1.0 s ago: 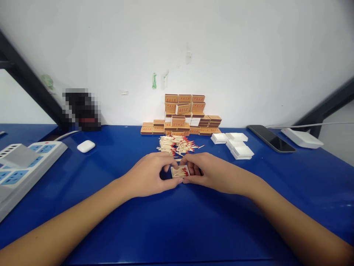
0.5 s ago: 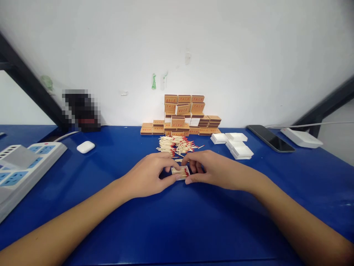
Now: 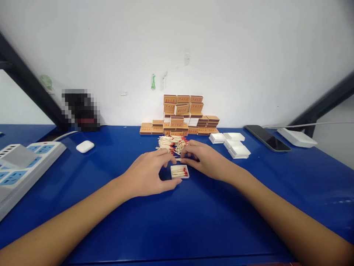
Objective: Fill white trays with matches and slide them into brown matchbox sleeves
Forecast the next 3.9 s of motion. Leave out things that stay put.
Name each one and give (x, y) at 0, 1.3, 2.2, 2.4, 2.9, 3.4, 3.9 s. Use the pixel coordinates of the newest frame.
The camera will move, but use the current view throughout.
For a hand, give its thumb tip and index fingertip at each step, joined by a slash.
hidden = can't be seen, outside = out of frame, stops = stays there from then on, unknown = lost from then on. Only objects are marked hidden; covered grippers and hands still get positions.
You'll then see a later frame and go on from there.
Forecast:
red-tipped match: hidden (187, 161) (191, 163) (191, 163) (188, 161) (180, 170) hidden
right hand: (182, 160)/(183, 162) (188, 161)/(194, 165) (181, 165)/(182, 170) (188, 156)/(192, 161) (191, 160)/(197, 164) (182, 165)/(184, 170) (185, 167)/(186, 171)

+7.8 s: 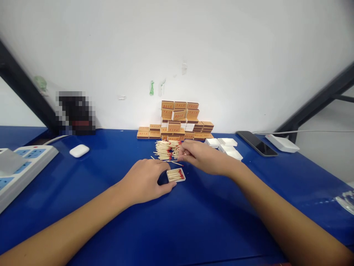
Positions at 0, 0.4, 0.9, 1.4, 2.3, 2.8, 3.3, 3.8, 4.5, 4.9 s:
white matchbox tray: (176, 175) (175, 176) (177, 177) (181, 185) (175, 176) (173, 173) (180, 185) (181, 184) (175, 174) (173, 174)
left hand: (174, 182)/(169, 176) (173, 182)/(168, 176) (174, 185)/(171, 178) (178, 193)/(172, 185) (173, 182)/(169, 175) (171, 181)/(168, 174) (177, 193)/(169, 187) (177, 192)/(170, 186) (173, 181)/(168, 173) (172, 179)/(164, 175)
right hand: (180, 157)/(184, 161) (178, 171)/(180, 174) (178, 162)/(181, 165) (178, 162)/(178, 163) (177, 166)/(179, 170) (176, 166)/(179, 170) (181, 154)/(176, 154) (180, 155)/(180, 157) (183, 154)/(187, 158) (176, 171)/(177, 175)

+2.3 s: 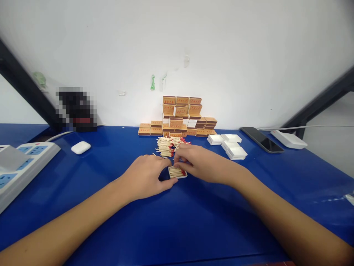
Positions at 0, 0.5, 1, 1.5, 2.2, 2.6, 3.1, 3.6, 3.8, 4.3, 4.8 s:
white matchbox tray: (178, 172) (176, 169) (183, 181) (183, 180) (177, 170) (175, 170) (177, 169) stops
left hand: (175, 179)/(171, 171) (173, 177)/(170, 170) (179, 189)/(172, 184) (179, 189)/(172, 183) (176, 177)/(170, 170) (174, 176)/(166, 172) (176, 178)/(162, 171) (176, 172)/(164, 174) (171, 171)/(161, 172) (171, 169)/(168, 174) (173, 169)/(169, 171)
right hand: (179, 162)/(182, 166) (178, 162)/(182, 166) (183, 150)/(178, 150) (183, 151)/(182, 154) (185, 150)/(189, 154) (178, 167)/(179, 171) (183, 166)/(184, 167) (178, 166)/(182, 169) (184, 162)/(187, 164) (189, 162)/(191, 166) (187, 161)/(189, 165)

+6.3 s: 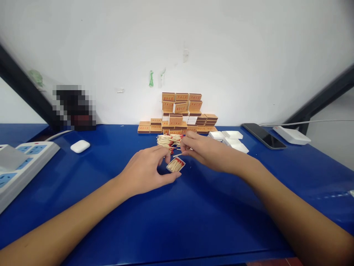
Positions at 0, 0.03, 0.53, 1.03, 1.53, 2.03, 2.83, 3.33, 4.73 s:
right hand: (185, 152)/(185, 155) (185, 154)/(186, 157) (181, 160)/(180, 165) (179, 161)/(180, 164) (191, 146)/(192, 148) (182, 150)/(184, 153) (184, 159)/(187, 162) (185, 168)/(185, 170) (192, 149)/(191, 150)

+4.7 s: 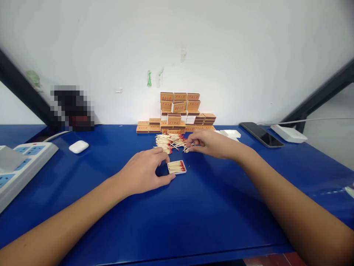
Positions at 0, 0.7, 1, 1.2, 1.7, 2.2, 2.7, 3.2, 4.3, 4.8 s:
red-tipped match: hidden hidden hidden hidden hidden (177, 151) (174, 166) hidden hidden hidden
right hand: (190, 148)/(189, 149) (185, 146)/(187, 150) (176, 164)/(179, 169) (177, 163)/(180, 168) (177, 149)/(180, 151) (181, 155)/(183, 157) (182, 166)/(183, 169) (183, 155)/(187, 154) (201, 134)/(199, 130) (203, 133)/(202, 131)

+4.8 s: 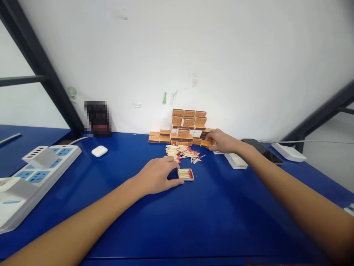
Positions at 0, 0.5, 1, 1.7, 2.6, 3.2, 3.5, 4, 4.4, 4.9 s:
white matchbox tray: (186, 174) (186, 174) (189, 172) (194, 157) (193, 154) (193, 152) (192, 152) (192, 151) (191, 152) (188, 148)
brown matchbox sleeve: (206, 134) (191, 154) (181, 152) (183, 154) (182, 152) (181, 149) (180, 149) (181, 148) (189, 151) (186, 147)
left hand: (184, 182)/(178, 173) (184, 169)/(181, 147) (175, 159)/(175, 149) (176, 160)/(176, 149) (178, 157)/(175, 148) (177, 152)/(174, 143) (176, 152)/(173, 143) (177, 149)/(174, 143) (183, 154)/(179, 145) (183, 150)/(177, 143)
right hand: (209, 146)/(208, 144) (195, 159)/(190, 150) (196, 177)/(196, 171) (200, 165)/(198, 157) (198, 161)/(197, 153) (198, 159)/(199, 152) (197, 160)/(199, 152) (196, 157)/(197, 152) (190, 159)/(188, 149) (186, 167)/(188, 140)

